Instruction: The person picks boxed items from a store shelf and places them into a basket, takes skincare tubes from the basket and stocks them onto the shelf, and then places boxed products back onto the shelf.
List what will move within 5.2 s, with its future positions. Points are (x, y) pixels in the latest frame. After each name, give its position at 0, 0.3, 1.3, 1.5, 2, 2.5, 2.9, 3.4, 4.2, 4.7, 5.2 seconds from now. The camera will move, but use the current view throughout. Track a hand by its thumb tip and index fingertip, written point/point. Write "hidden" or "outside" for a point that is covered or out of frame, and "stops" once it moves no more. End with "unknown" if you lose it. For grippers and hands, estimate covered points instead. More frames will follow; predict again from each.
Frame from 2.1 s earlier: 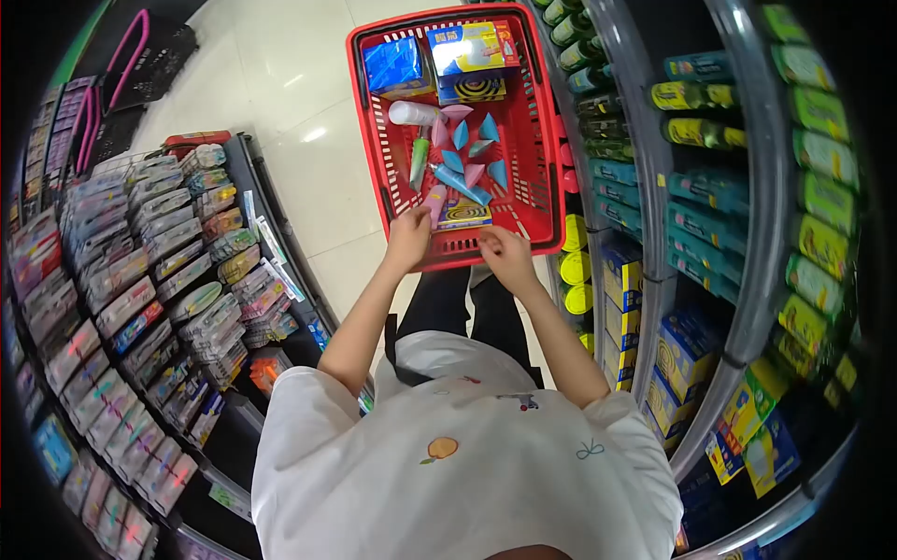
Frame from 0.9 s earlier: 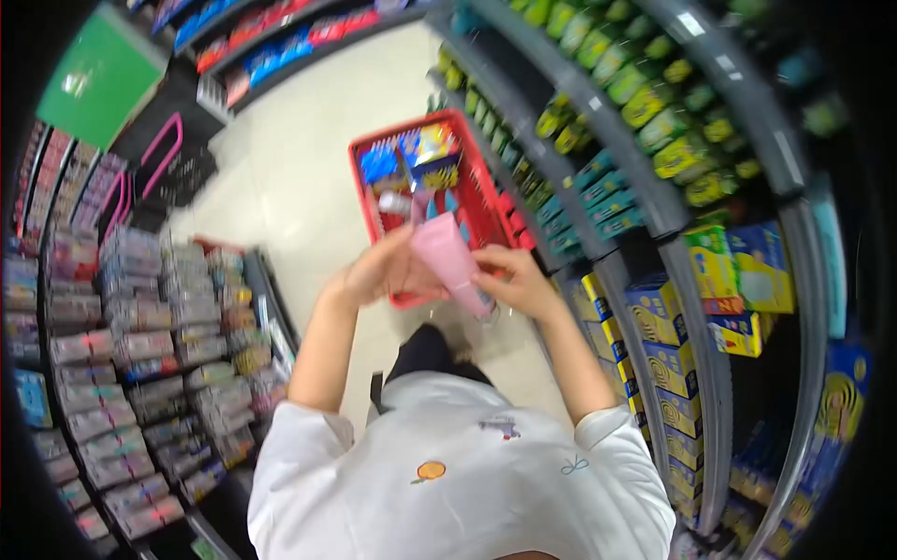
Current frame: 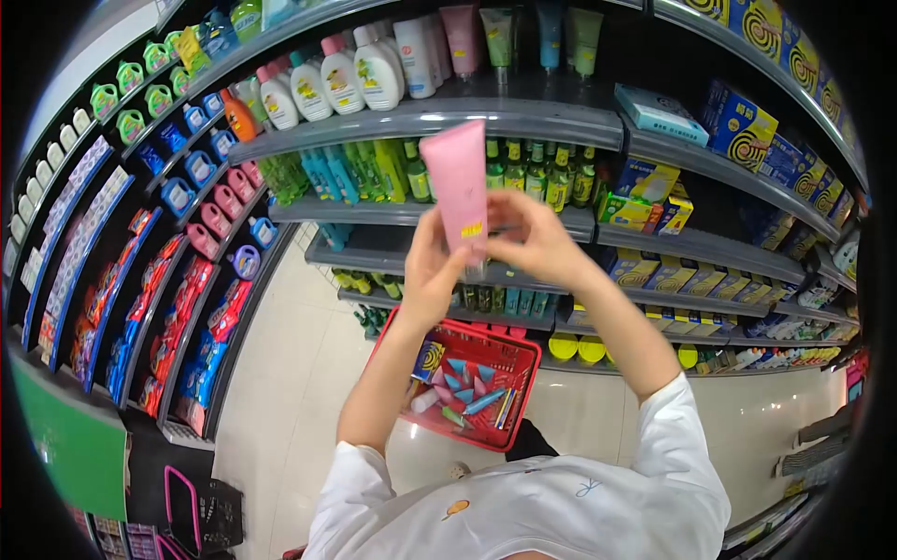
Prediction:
pink skincare tube: (460, 189) (452, 46) (459, 60) hidden hidden hidden hidden (467, 49) hidden hidden hidden
pink skincare tube: (479, 386) (479, 386) (479, 386) (479, 386) (479, 386) (478, 387) (479, 368) (419, 80) (449, 46) hidden hidden
left hand: (468, 248)/(453, 202) (454, 81)/(441, 56) (459, 74)/(444, 57) (439, 153)/(429, 127) (463, 410)/(463, 409) (481, 399)/(477, 393) (483, 387)/(469, 373) (441, 110)/(426, 82) (444, 69)/(431, 47) (376, 233)/(374, 222) (431, 378)/(430, 375)
right hand: (479, 245)/(477, 204) (463, 77)/(470, 57) (466, 72)/(475, 39) (470, 170)/(465, 142) (496, 379)/(493, 376) (482, 392)/(474, 375) (479, 376)/(482, 358) (464, 122)/(459, 82) (453, 86)/(467, 81) (437, 214)/(428, 198) (439, 370)/(437, 370)

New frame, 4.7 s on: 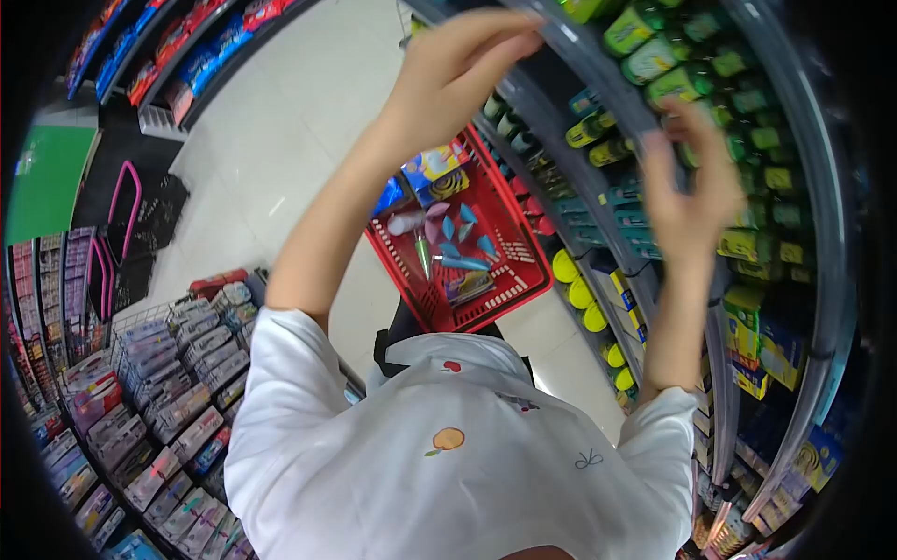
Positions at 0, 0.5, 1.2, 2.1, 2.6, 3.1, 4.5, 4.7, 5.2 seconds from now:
pink skincare tube: (437, 210) (439, 208) (484, 241) hidden hidden hidden hidden hidden hidden
left hand: (522, 47)/(534, 26) (431, 212)/(432, 206) (477, 252)/(486, 223) unknown
right hand: (653, 132)/(670, 101) (446, 209)/(443, 206) (493, 259)/(492, 230) unknown

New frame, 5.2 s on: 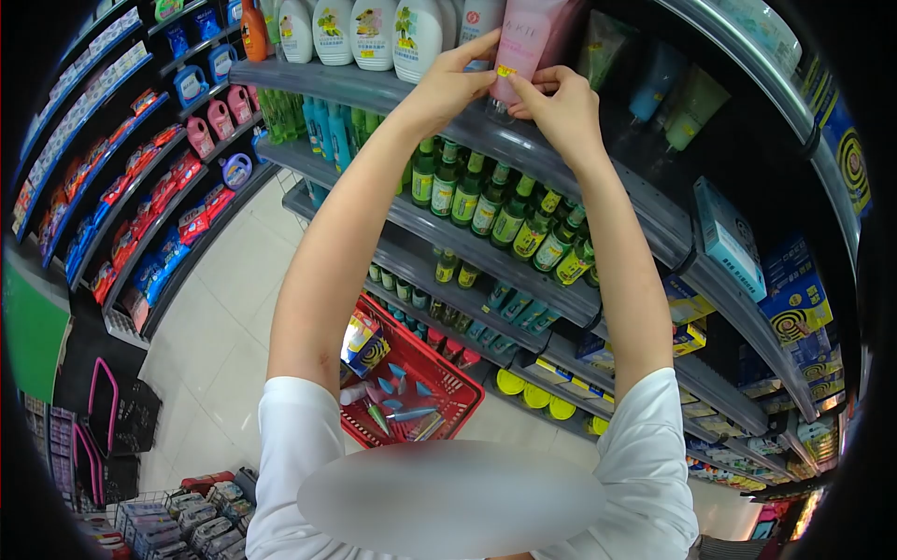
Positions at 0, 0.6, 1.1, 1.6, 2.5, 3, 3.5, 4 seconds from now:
pink skincare tube: hidden (329, 370) (365, 391) (345, 387) (658, 235) (678, 83) (704, 99) (706, 128)
left hand: (501, 74)/(505, 35) (359, 258)/(365, 241) (373, 402)/(362, 393) (354, 397)/(341, 379) (548, 259)/(553, 184) (621, 132)/(619, 95) (673, 147)/(658, 113) (686, 165)/(673, 133)
right hand: (511, 77)/(530, 83) (410, 302)/(416, 284) (376, 390)/(369, 383) (361, 396)/(350, 377) (579, 263)/(622, 205) (639, 121)/(650, 106) (676, 129)/(679, 125) (691, 144)/(696, 143)

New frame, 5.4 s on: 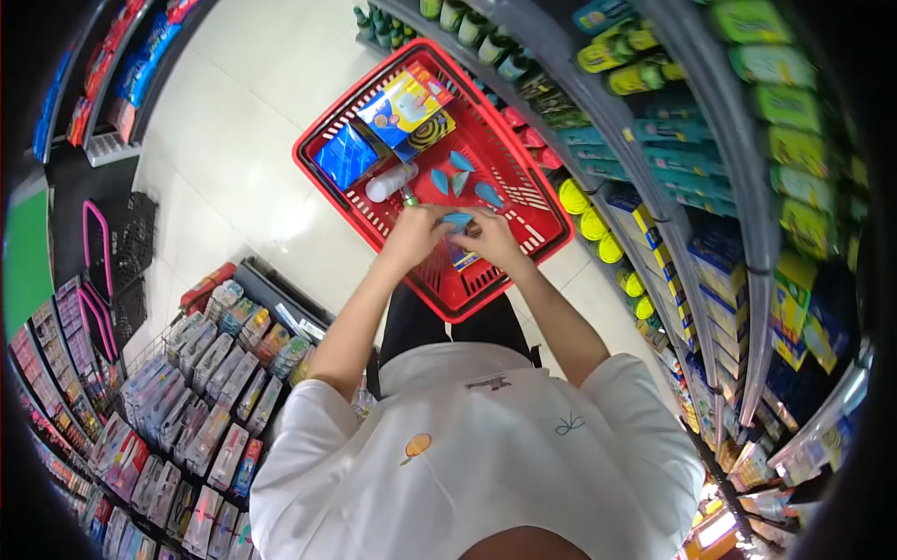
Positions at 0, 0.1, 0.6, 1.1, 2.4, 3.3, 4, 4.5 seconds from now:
blue skincare tube: (457, 221) (470, 236) hidden hidden hidden hidden hidden hidden
blue skincare tube: (440, 181) (440, 181) (440, 181) (440, 181) hidden (453, 208) hidden hidden
right hand: (455, 244)/(459, 216) (471, 278)/(488, 243) unknown

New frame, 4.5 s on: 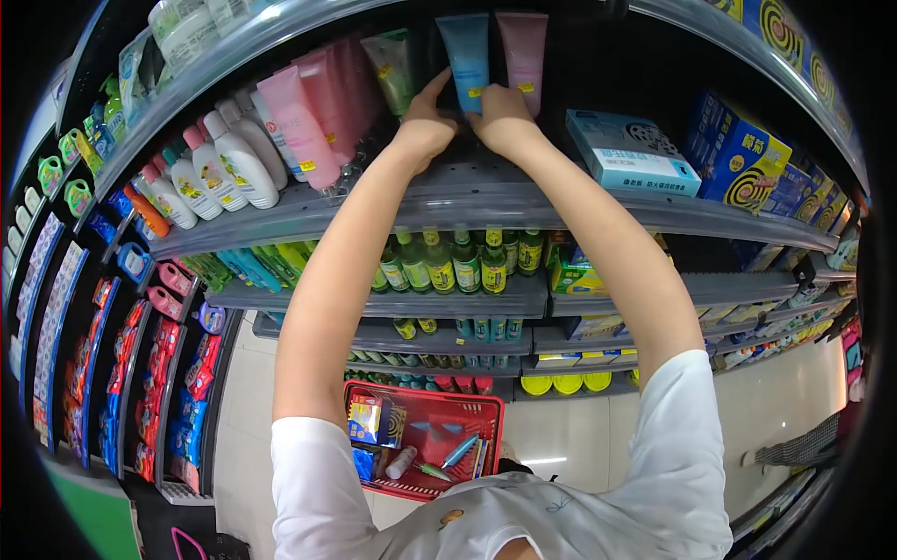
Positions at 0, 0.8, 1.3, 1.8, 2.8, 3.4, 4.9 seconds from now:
blue skincare tube: (422, 426) (422, 426) (417, 423) (400, 420) (478, 68) hidden (454, 115)
left hand: (460, 129)/(446, 76) (350, 374)/(342, 355) (418, 437)/(411, 424) (407, 428)/(399, 416) (478, 112)/(464, 83) (437, 119)/(429, 90) (439, 372)/(422, 341)
right hand: (469, 113)/(485, 104) (438, 405)/(431, 368) (419, 426)/(423, 421) (406, 423)/(402, 415) (484, 123)/(501, 107) (494, 137)/(521, 125) (474, 368)/(462, 333)

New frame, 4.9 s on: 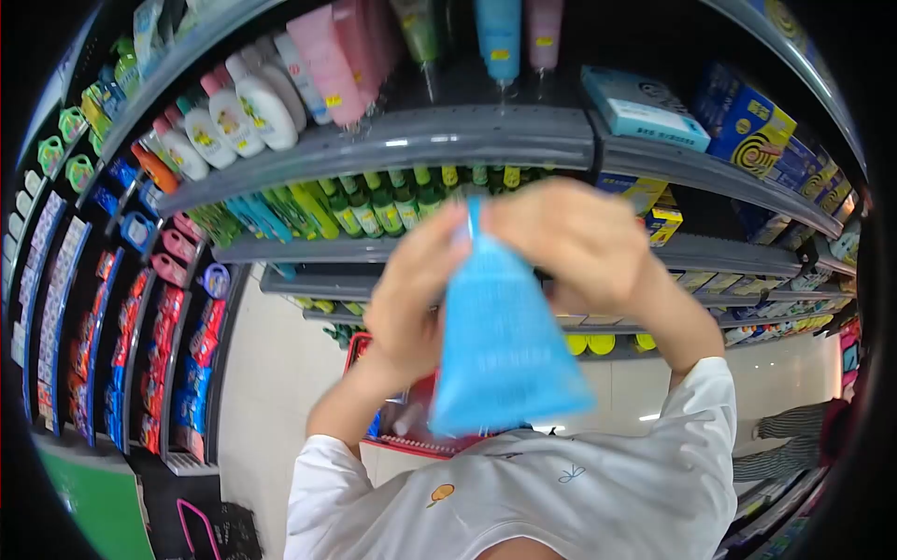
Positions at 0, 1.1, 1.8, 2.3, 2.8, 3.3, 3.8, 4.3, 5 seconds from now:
blue skincare tube: (502, 343) (493, 18) (474, 12) (502, 68) hidden hidden hidden hidden hidden
blue skincare tube: (466, 408) (466, 408) (466, 408) (466, 408) (466, 408) (471, 403) (453, 389) (475, 50) (502, 33)
left hand: (470, 287)/(458, 248) (522, 94)/(509, 60) (502, 92)/(504, 79) (519, 106)/(514, 85) unknown
right hand: (509, 276)/(505, 227) (483, 77)/(498, 83) (477, 60)/(464, 73) (491, 74)/(493, 88) unknown

